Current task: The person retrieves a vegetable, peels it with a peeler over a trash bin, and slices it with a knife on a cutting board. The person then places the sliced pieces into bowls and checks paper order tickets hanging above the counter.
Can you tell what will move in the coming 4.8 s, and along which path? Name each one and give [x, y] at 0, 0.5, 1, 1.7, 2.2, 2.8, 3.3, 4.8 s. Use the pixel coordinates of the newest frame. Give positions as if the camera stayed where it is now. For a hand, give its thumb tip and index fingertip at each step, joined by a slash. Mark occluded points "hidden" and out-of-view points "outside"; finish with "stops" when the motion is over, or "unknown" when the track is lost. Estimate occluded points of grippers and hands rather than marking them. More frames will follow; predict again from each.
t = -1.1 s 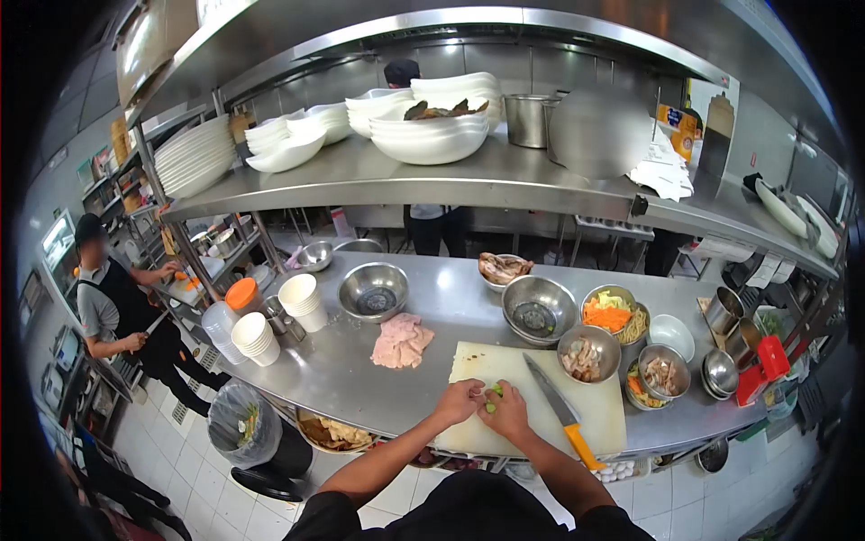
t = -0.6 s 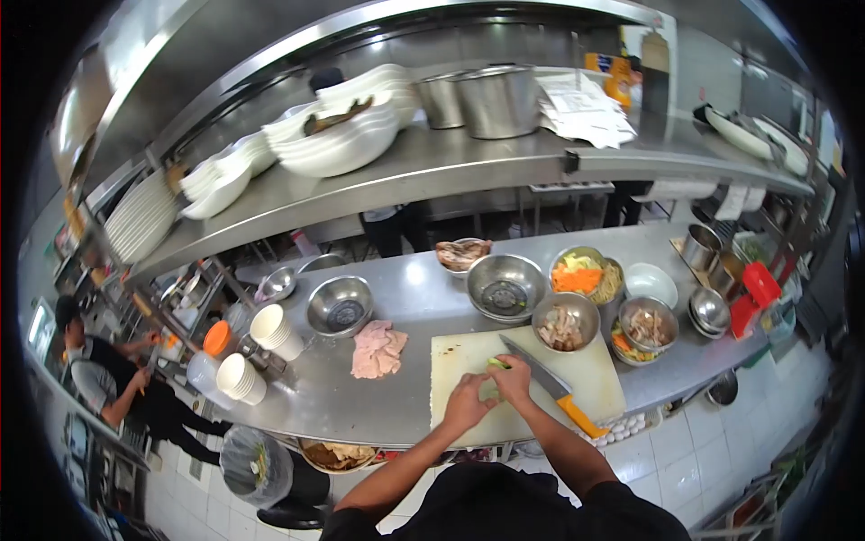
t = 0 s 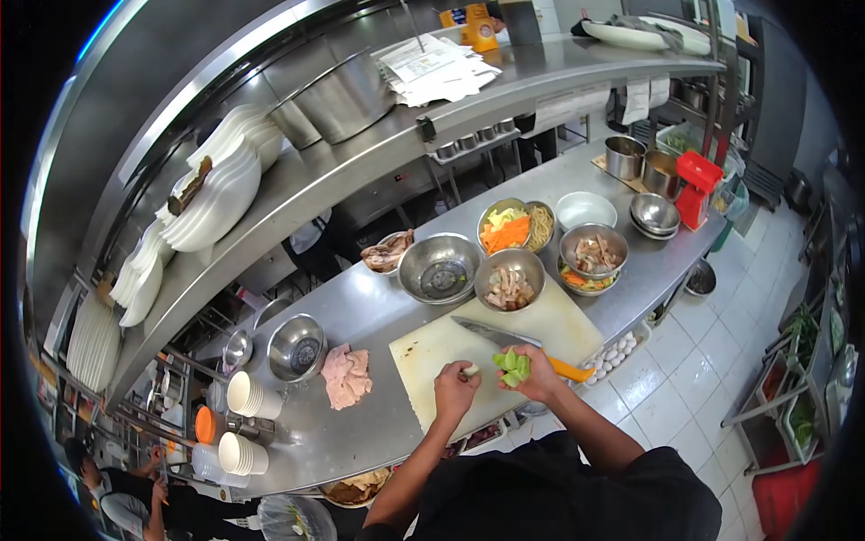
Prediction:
green vegetable pieces: [511, 367] [502, 370] [225, 37] hidden hidden hidden hidden hidden
wide white paper order ticket: [557, 111] [557, 111] [557, 111] [557, 111] [557, 111] [575, 120] [581, 125] [632, 136]
small white paper order ticket: [660, 91] [660, 91] [660, 91] [660, 91] [660, 91] [660, 91] [659, 92] [648, 117]
left hand: [479, 378]/[473, 366] [499, 391]/[471, 358] [439, 448]/[424, 434] unknown
right hand: [516, 350]/[506, 349] [495, 362]/[499, 349] [222, 56]/[226, 36] unknown

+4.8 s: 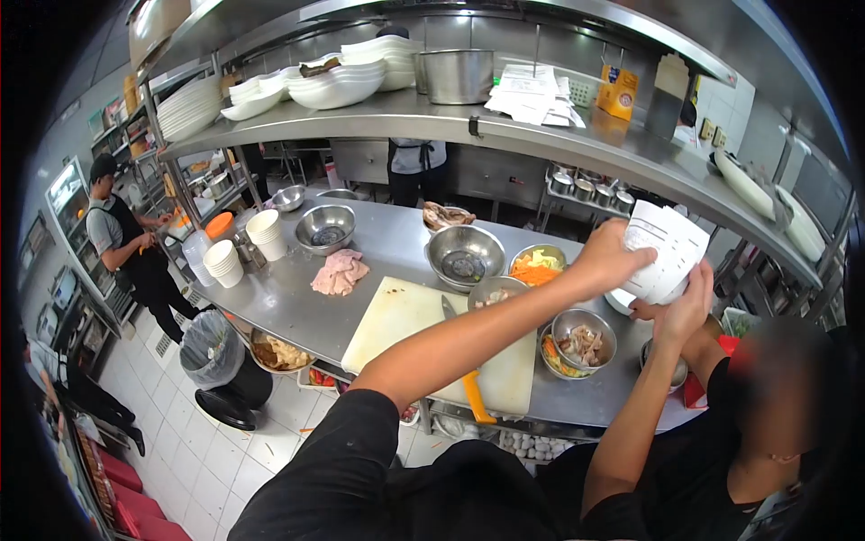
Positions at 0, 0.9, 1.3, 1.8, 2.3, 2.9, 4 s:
wide white paper order ticket: [660, 252] [528, 0] [561, 105] hidden hidden hidden hidden
small white paper order ticket: [687, 246] outside hidden hidden hidden hidden hidden
left hand: [652, 255]/[650, 242] outside [555, 90]/[547, 96] [473, 84]/[463, 80] [335, 325]/[333, 326] [363, 342]/[363, 342] [265, 416]/[273, 422]
right hand: [696, 264]/[693, 255] outside [575, 89]/[579, 92] [605, 69]/[617, 64] [583, 247]/[582, 245] [579, 386]/[579, 389] [421, 349]/[428, 335]

